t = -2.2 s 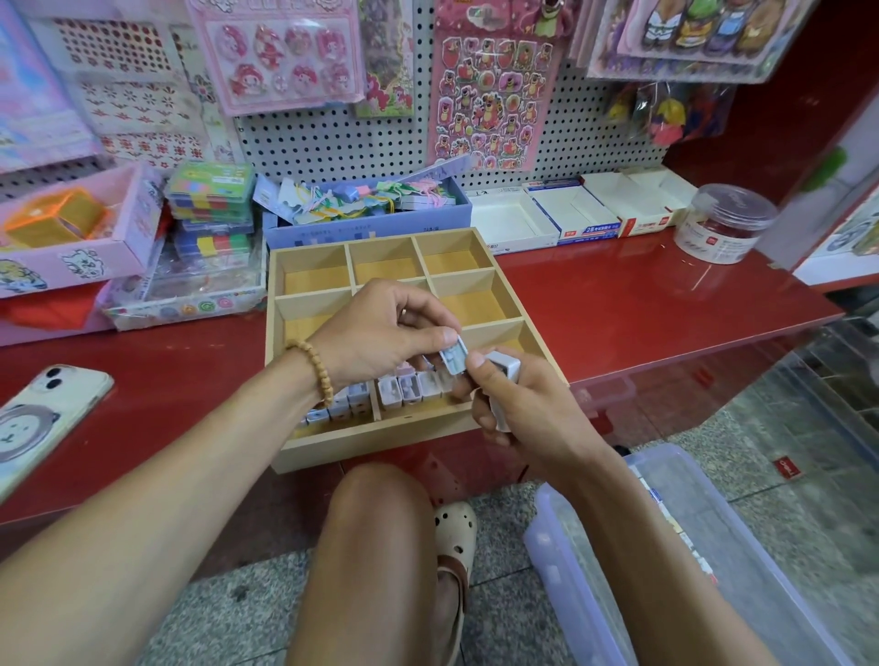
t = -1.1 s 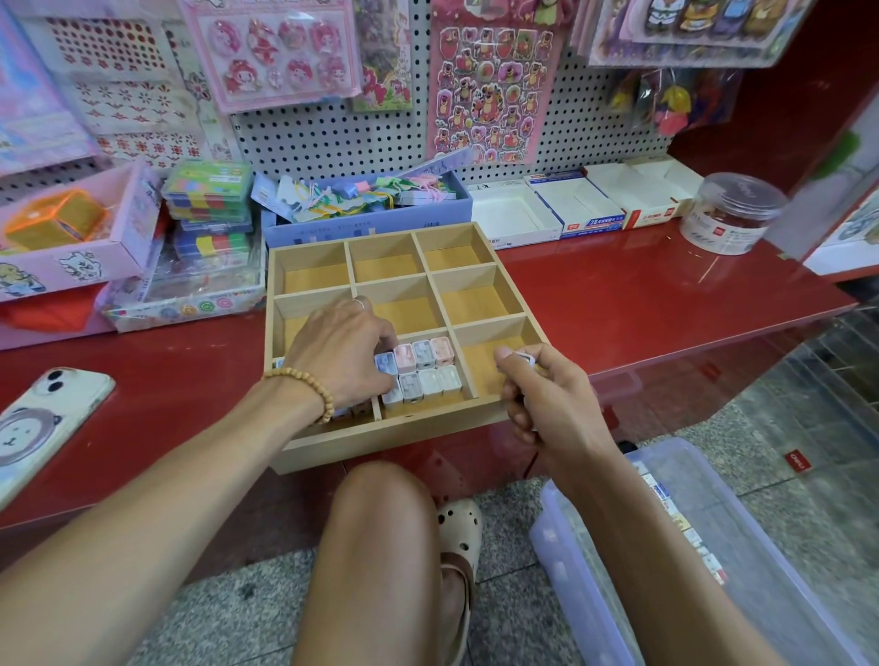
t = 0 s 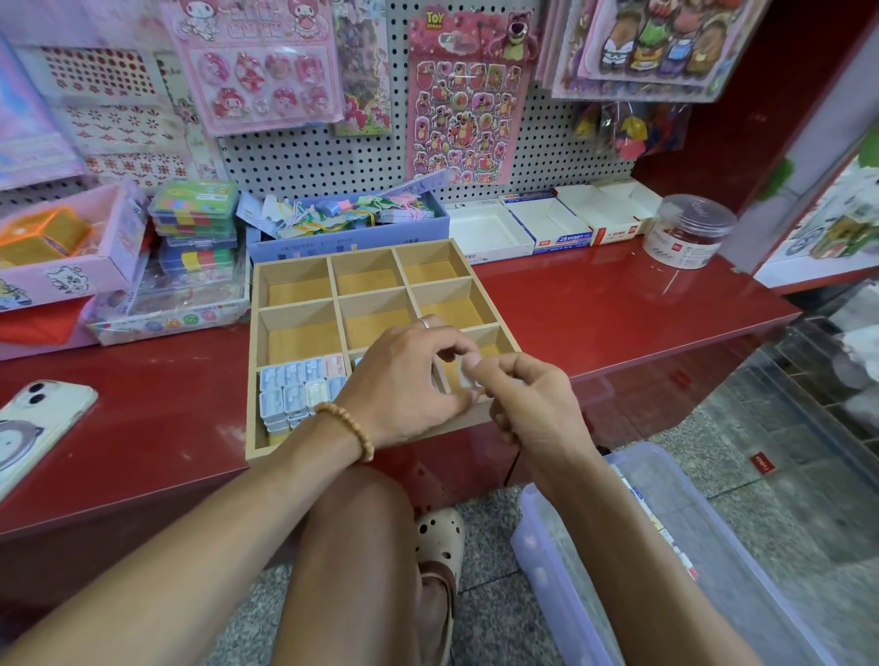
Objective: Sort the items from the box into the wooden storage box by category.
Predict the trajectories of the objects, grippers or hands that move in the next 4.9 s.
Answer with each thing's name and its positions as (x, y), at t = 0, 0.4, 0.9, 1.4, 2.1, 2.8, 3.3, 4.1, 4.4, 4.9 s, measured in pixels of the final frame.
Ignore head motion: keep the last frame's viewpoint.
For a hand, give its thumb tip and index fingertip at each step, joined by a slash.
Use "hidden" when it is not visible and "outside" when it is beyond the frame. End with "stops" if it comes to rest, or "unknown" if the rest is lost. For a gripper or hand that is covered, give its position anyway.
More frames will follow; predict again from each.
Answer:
white pencil sharpener: (467, 367) (404, 362) (421, 375) (426, 374) hidden hidden hidden hidden hidden hidden
white pencil sharpener: hidden (503, 400) (515, 376) (507, 377) (465, 372) (405, 379) (402, 365) hidden hidden hidden
white pencil sharpener: hidden hidden hidden hidden hidden (515, 386) (500, 410) (481, 394) (458, 387) (384, 375)
left hand: (479, 388)/(480, 357) (429, 375)/(424, 344) (439, 385)/(430, 363) (446, 384)/(432, 357) (469, 398)/(472, 369) (418, 391)/(409, 363) (430, 377)/(415, 344) (484, 415)/(490, 385) (475, 413)/(470, 366) (400, 389)/(390, 360)
right hand: (471, 352)/(483, 382) (498, 379)/(476, 353) (520, 344)/(490, 374) (509, 371)/(507, 377) (458, 376)/(463, 389) (490, 383)/(493, 371) (499, 391)/(494, 382) (486, 381)/(478, 378) (463, 381)/(463, 377) (488, 351)/(484, 349)

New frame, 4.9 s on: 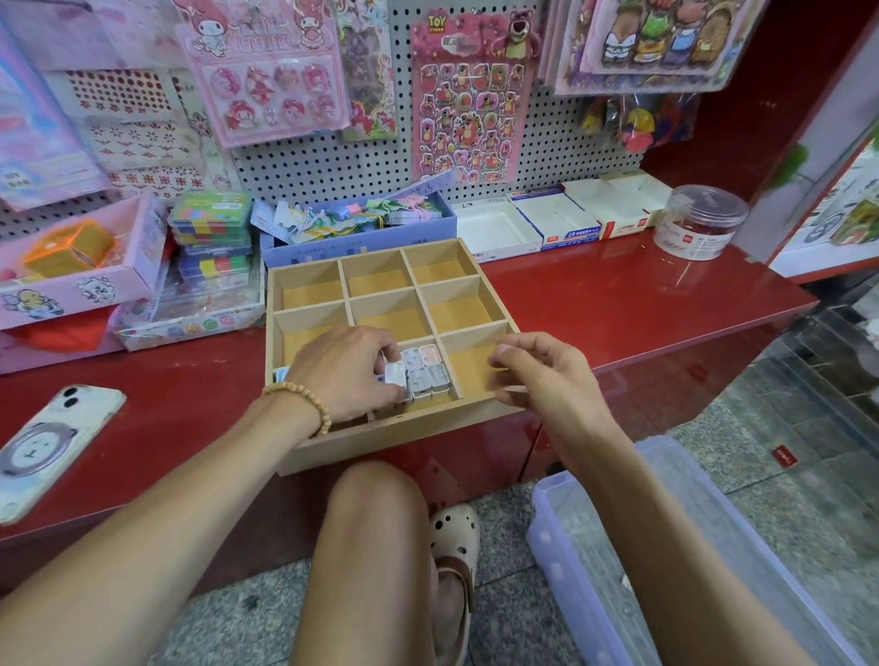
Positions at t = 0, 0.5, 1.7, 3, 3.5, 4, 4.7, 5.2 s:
translucent purple plastic bin: (680, 560) (680, 560) (680, 560) (694, 573) (687, 578) (683, 573) (682, 581) (698, 605)
pink pencil sharpener: hidden hidden (643, 569) hidden (594, 602) (580, 554) (580, 554) (625, 550)
left hand: (410, 387)/(400, 359) (419, 392)/(408, 364) (639, 514)/(653, 514) (606, 522)/(590, 517) (608, 519)/(592, 514) (605, 519)/(591, 515) (603, 520)/(589, 516) (613, 522)/(595, 517)
right hand: (495, 348)/(491, 346) (548, 348)/(537, 346) (858, 606)/(847, 602) (558, 590)/(545, 574) outside/(580, 631) (579, 622)/(579, 600) (567, 563)/(555, 541) (626, 552)/(627, 547)

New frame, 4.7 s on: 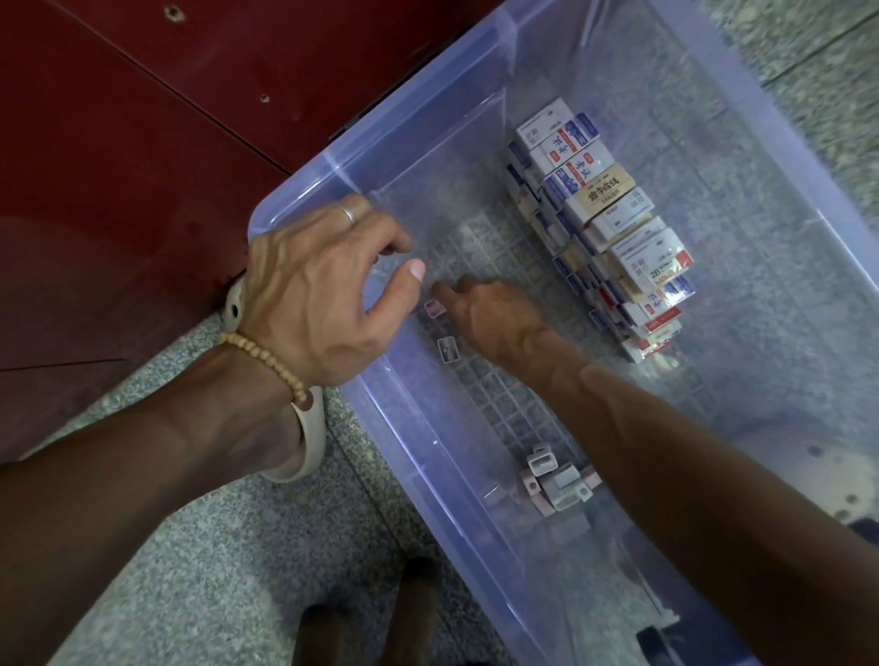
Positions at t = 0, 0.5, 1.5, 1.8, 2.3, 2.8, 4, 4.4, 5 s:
translucent purple plastic bin: (591, 336) (615, 379) (551, 401) stops
pink pencil sharpener: (434, 308) (497, 287) hidden hidden hidden hidden hidden hidden hidden
right hand: (452, 302)/(434, 275) (492, 293)/(507, 277) unknown

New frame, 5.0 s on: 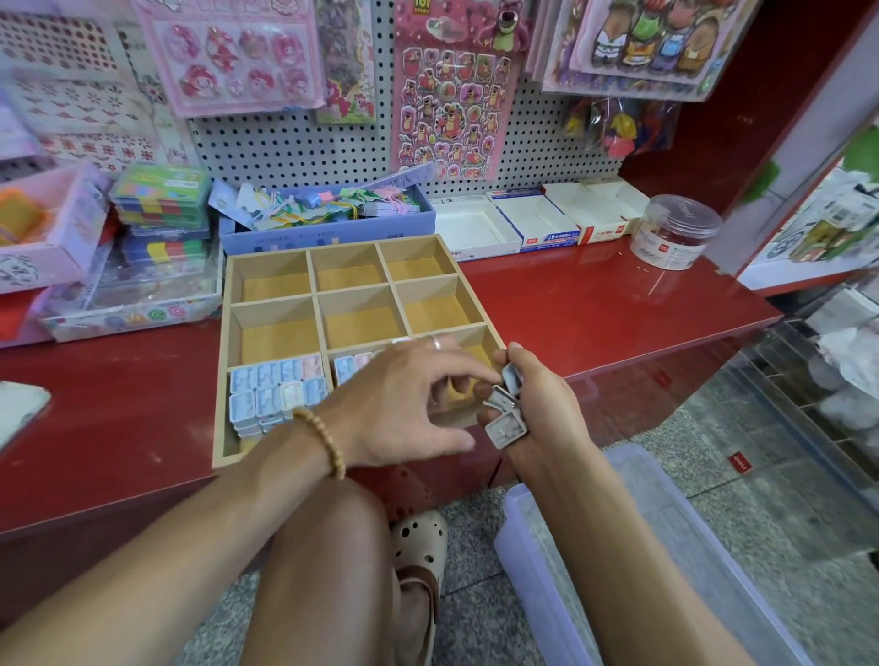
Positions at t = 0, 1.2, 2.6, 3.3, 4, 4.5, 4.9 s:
pale grey pencil sharpener: (505, 428) (382, 352) stops
blue pencil sharpener: (511, 379) (525, 396) (349, 356) hidden hidden (363, 358) (363, 358)
pale grey pencil sharpener: (500, 401) (541, 447) (586, 456) (550, 436) (481, 418) (341, 361) (342, 360)
left hand: (477, 443)/(502, 385) (397, 364)/(381, 347) (365, 367)/(352, 341) (459, 383)/(444, 350) (490, 439)/(490, 400) (349, 373)/(342, 349) (355, 362)/(345, 337)
right hand: (505, 346)/(492, 361) (509, 394)/(505, 397) (570, 410)/(575, 439) (544, 425)/(545, 425) (478, 404)/(473, 430) (582, 392)/(569, 390) (594, 405)/(580, 400)

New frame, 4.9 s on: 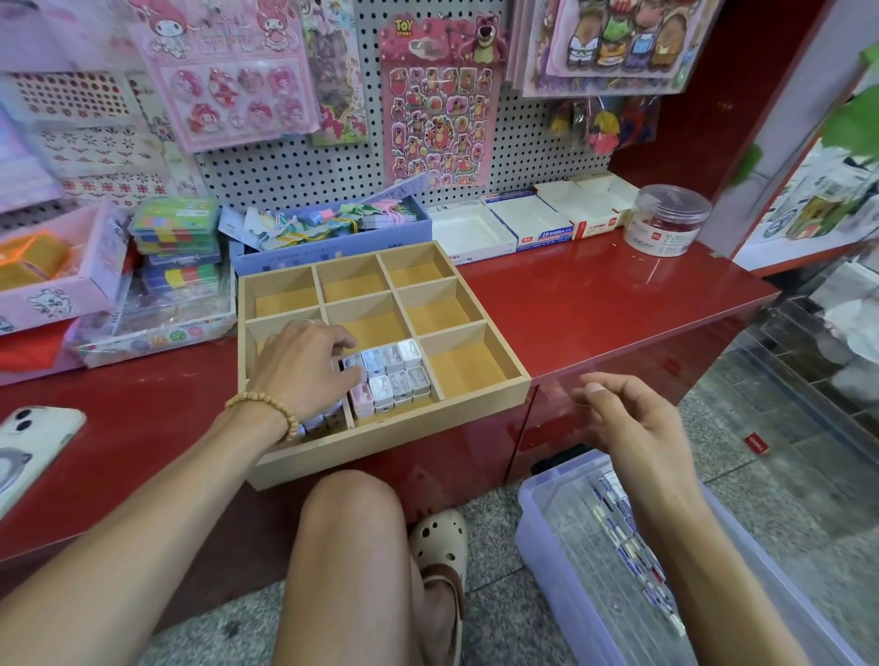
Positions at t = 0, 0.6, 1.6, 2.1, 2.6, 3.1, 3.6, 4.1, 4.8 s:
translucent purple plastic bin: (666, 560) (666, 560) (642, 574) (652, 582) (658, 591) (675, 598) (676, 595) (658, 568) (682, 588)
handful of pastel pencil sharpeners: hidden hidden outside outside outside outside outside (687, 641) (648, 518)
left hand: (364, 366)/(353, 343) (526, 427)/(550, 422) (702, 662)/(708, 650) outside outside outside outside (700, 655)/(704, 663) (659, 502)/(665, 515)
right hand: (591, 388)/(577, 384) (763, 476)/(744, 470) outside outside outside outside outside outside (654, 610)/(672, 595)

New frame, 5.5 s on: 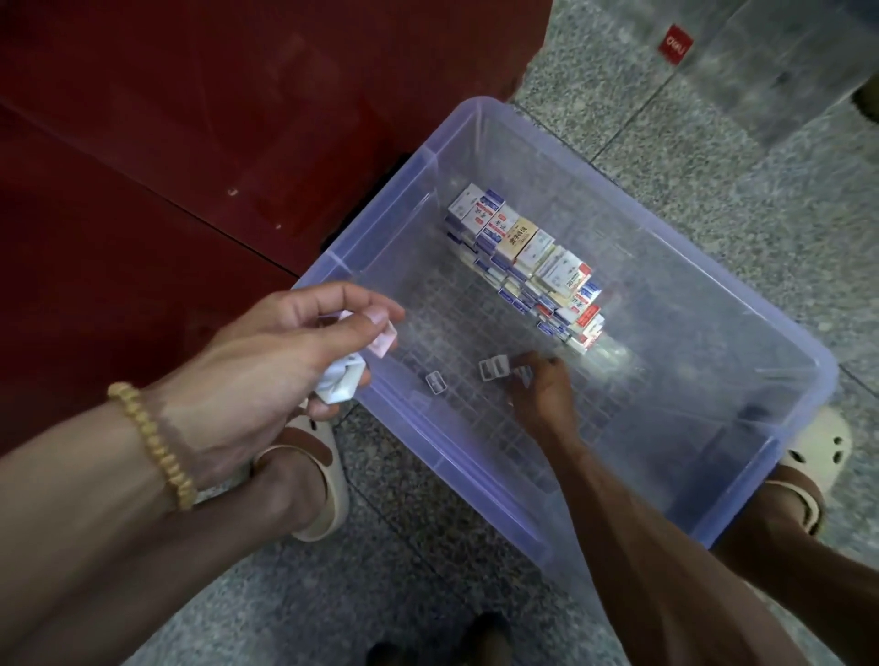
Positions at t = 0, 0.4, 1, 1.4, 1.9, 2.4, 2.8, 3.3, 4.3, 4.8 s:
blue pencil sharpener: (523, 373) (529, 349) hidden hidden hidden hidden hidden hidden hidden hidden
left hand: (394, 318)/(412, 326) (386, 281)/(404, 292) unknown
right hand: (504, 374)/(502, 368) (523, 346)/(525, 337) unknown

